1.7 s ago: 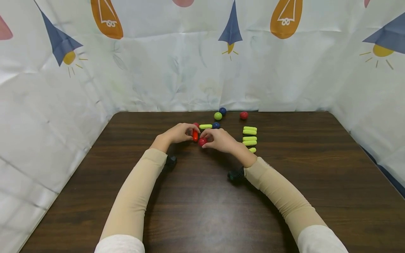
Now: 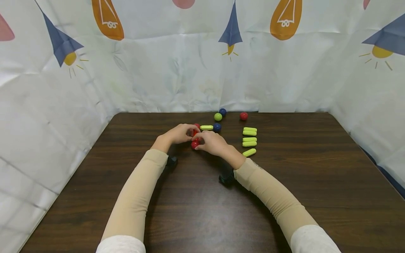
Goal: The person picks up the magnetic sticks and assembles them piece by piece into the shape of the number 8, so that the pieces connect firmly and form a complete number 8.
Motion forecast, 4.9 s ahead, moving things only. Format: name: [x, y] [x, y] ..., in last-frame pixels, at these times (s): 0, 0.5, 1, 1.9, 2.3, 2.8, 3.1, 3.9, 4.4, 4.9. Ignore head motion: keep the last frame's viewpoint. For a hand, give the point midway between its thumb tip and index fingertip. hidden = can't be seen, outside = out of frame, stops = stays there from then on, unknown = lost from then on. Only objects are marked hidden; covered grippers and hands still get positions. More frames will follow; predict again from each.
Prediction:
yellow-green magnetic stick: [249, 152] [249, 152] [249, 152] [249, 152] [249, 152] [247, 153] [247, 153] [239, 146] [224, 141] [215, 140]
left hand: [190, 137] [190, 137] [189, 136] [188, 139] [189, 142] [192, 143] stops
right hand: [187, 146] [188, 144] [201, 140] [227, 146] [238, 151] [243, 154] [244, 155] [235, 148] [220, 143] [209, 142]

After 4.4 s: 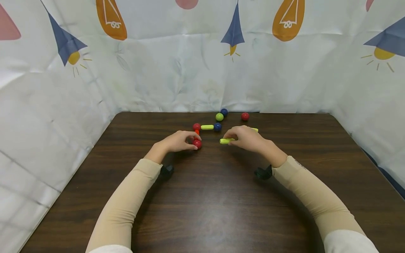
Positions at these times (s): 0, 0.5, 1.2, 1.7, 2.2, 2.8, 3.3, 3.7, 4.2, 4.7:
yellow-green magnetic stick: [226, 141] [217, 140] [210, 143] stops
right hand: [221, 142] [211, 142] [203, 146] [201, 147] [200, 147] [205, 142] [218, 131] [228, 123] [237, 116] [240, 115]

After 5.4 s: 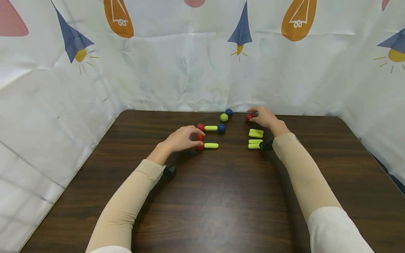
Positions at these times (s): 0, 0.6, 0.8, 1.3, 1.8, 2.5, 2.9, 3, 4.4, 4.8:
red magnetic ball: [249, 117] [251, 117] [250, 118] [250, 117] [252, 115] [255, 115] [250, 119] [248, 120] [230, 140] [227, 143]
left hand: [197, 141] [203, 144] stops
right hand: [244, 115] [244, 116] [244, 117] [244, 116] [246, 115] [248, 116] [243, 119] [242, 120] [223, 141] [220, 143]

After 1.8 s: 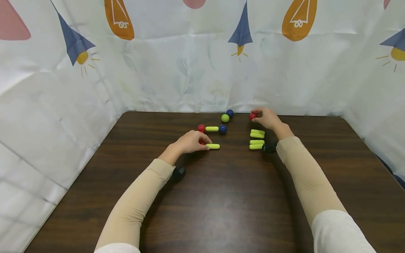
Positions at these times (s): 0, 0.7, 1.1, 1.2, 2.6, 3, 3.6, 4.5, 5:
red magnetic ball: [253, 115] [256, 116] [251, 120] [249, 120] [231, 141] [228, 143] [226, 146] stops
right hand: [247, 116] [249, 116] [244, 120] [243, 121] [224, 142] [221, 144] [218, 147] [220, 147] [229, 147]

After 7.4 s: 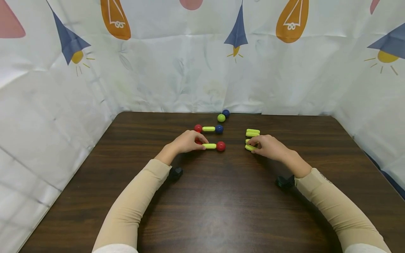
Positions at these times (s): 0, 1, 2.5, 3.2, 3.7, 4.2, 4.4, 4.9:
yellow-green magnetic stick: [251, 148] [228, 137] [220, 137] stops
left hand: [200, 147] [199, 147] [199, 147] [199, 147] [198, 147] [196, 145] [194, 144] [192, 142]
right hand: [245, 148] [221, 136] [214, 134] [212, 135] [214, 135] [219, 138] [223, 139] [234, 139]

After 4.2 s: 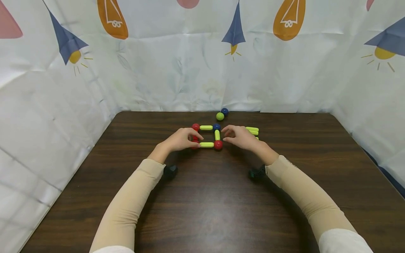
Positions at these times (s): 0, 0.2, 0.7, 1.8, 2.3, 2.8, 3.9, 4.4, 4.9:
yellow-green magnetic stick: [257, 138] hidden hidden [251, 140] [250, 138] [243, 137] [225, 151] [213, 155] [206, 155]
right hand: [217, 136] [221, 137] [232, 138] [247, 141] [247, 139] [240, 138] [220, 151] [209, 153] [201, 153]

